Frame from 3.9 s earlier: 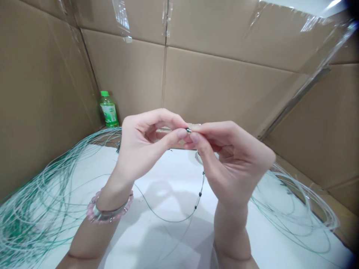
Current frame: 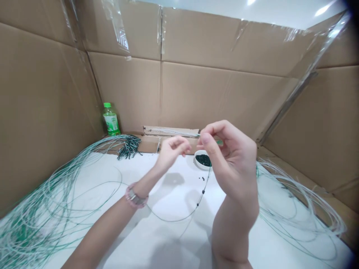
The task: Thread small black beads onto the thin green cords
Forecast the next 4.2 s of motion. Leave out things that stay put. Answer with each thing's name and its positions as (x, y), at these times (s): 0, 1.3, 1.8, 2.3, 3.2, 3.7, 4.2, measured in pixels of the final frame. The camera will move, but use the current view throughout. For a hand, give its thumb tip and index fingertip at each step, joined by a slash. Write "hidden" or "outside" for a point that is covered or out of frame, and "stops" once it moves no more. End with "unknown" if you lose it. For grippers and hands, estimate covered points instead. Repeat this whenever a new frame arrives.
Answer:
green and white beaded cord pair: (197, 205) (173, 208) (173, 211) (173, 203) (169, 202) (171, 202) (173, 200)
left hand: (191, 141)/(190, 146) (165, 133)/(160, 138) (165, 135)/(160, 136) (162, 132)/(161, 132) (157, 128)/(165, 133) (164, 133)/(167, 133) (171, 138)/(173, 134)
right hand: (201, 136)/(200, 141) (167, 143)/(167, 142) (172, 144)/(170, 143) (174, 136)/(174, 138) (169, 143)/(168, 142) (171, 144)/(169, 142) (173, 142)/(173, 140)

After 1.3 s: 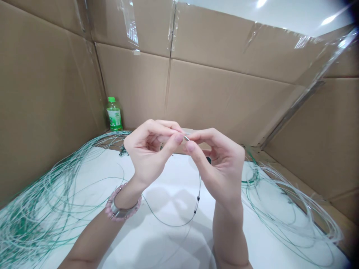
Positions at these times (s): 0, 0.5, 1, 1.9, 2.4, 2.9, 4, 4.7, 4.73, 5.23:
green and white beaded cord pair: (195, 212) (195, 215) (193, 206) (191, 206) (193, 206) (194, 204) (178, 195) (186, 197) (185, 196) (190, 202)
left hand: (184, 134)/(180, 138) (184, 135)/(179, 137) (182, 132)/(182, 132) (178, 128)/(185, 134) (182, 134)/(186, 134) (188, 139)/(192, 135) (187, 136)/(192, 134) (187, 139)/(194, 138) (187, 139)/(194, 138) (187, 135)/(190, 137)
right hand: (186, 143)/(186, 143) (190, 145)/(190, 144) (193, 137)/(193, 140) (187, 144)/(189, 143) (189, 146)/(190, 144) (191, 143)/(193, 142) (194, 147)/(193, 146) (194, 144)/(192, 145) (194, 143)/(191, 144) (193, 146)/(192, 144)

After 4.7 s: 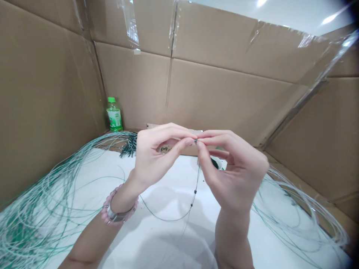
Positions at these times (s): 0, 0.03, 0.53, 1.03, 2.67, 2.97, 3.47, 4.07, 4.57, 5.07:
green and white beaded cord pair: (192, 205) (191, 204) (195, 210) (197, 206) (231, 239) (208, 247) outside stops
left hand: (191, 142)/(199, 142) (191, 142)/(199, 141) (191, 138)/(194, 140) (194, 137)/(196, 140) (192, 176)/(187, 176) (179, 179)/(176, 180) (179, 192)/(178, 193) (180, 193)/(178, 195) (182, 192)/(180, 194) (182, 192)/(182, 193)
right hand: (199, 147)/(197, 149) (199, 147)/(197, 148) (197, 149)/(196, 147) (200, 148)/(199, 148) (217, 152)/(214, 157) (187, 176)/(186, 179) (184, 194)/(184, 198) (183, 198)/(185, 202) (183, 195)/(184, 198) (182, 194)/(183, 198)

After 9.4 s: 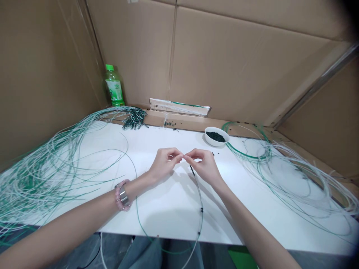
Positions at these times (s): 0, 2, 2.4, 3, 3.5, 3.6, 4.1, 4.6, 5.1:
green and white beaded cord pair: (199, 233) hidden (195, 214) (201, 222) (200, 222) (200, 223) (200, 223) (198, 218) (196, 219)

